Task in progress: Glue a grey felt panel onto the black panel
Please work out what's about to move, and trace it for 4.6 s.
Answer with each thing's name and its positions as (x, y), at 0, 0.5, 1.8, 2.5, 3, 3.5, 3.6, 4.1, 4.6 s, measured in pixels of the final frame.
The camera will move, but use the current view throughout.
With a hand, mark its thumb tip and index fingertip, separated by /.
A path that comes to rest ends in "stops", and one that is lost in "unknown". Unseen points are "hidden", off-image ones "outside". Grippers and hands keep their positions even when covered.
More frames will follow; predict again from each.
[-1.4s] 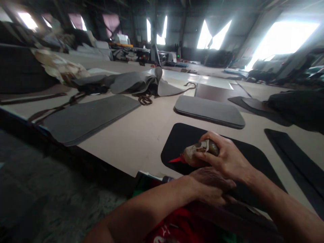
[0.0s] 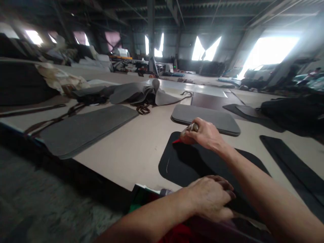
glue bottle with red nozzle: (188, 134) (189, 136) (189, 130) (206, 127) (264, 146) (266, 147) (247, 141) (197, 128) (203, 128)
left hand: (241, 219)/(234, 197) (240, 219)/(233, 198) (241, 220)/(234, 199) (239, 220)/(237, 199) (234, 214)/(237, 198) (236, 216)/(237, 199) (237, 217)/(237, 199) stops
right hand: (188, 131)/(192, 128) (188, 133)/(192, 130) (189, 127)/(192, 124) (207, 124)/(209, 122) (265, 142)/(270, 141) (267, 142)/(272, 141) (247, 136)/(252, 136) (197, 125)/(202, 122) (204, 126)/(208, 123)

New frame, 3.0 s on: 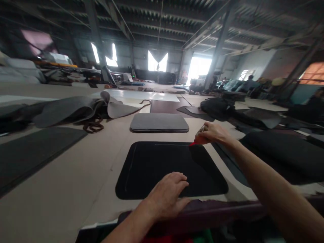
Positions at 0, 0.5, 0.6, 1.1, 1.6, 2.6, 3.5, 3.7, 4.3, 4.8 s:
glue bottle with red nozzle: (201, 136) (202, 137) (190, 136) (152, 135) (158, 134) (218, 142) (230, 152) (219, 143) (253, 176) (259, 188)
left hand: (190, 202)/(191, 187) (191, 203)/(191, 188) (192, 203)/(190, 188) (192, 204)/(191, 187) (193, 205)/(191, 188) (187, 200)/(190, 186) (186, 197)/(190, 185) (186, 198)/(190, 185) (187, 196)/(190, 185) (185, 195)/(188, 183)
right hand: (201, 133)/(204, 131) (201, 133)/(204, 132) (189, 132)/(192, 131) (152, 132)/(156, 129) (158, 132)/(161, 128) (218, 138)/(221, 136) (229, 149)/(233, 147) (220, 141)/(223, 140) (251, 173)/(255, 169) (260, 185)/(265, 183)

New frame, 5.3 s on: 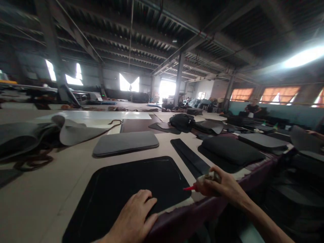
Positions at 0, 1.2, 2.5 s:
glue bottle with red nozzle: (207, 183) (161, 188) (170, 176)
left hand: (154, 213)/(158, 201) (69, 218)/(81, 208) (65, 228)/(82, 212)
right hand: (206, 180)/(210, 177) (162, 187)/(165, 179) (168, 174)/(173, 167)

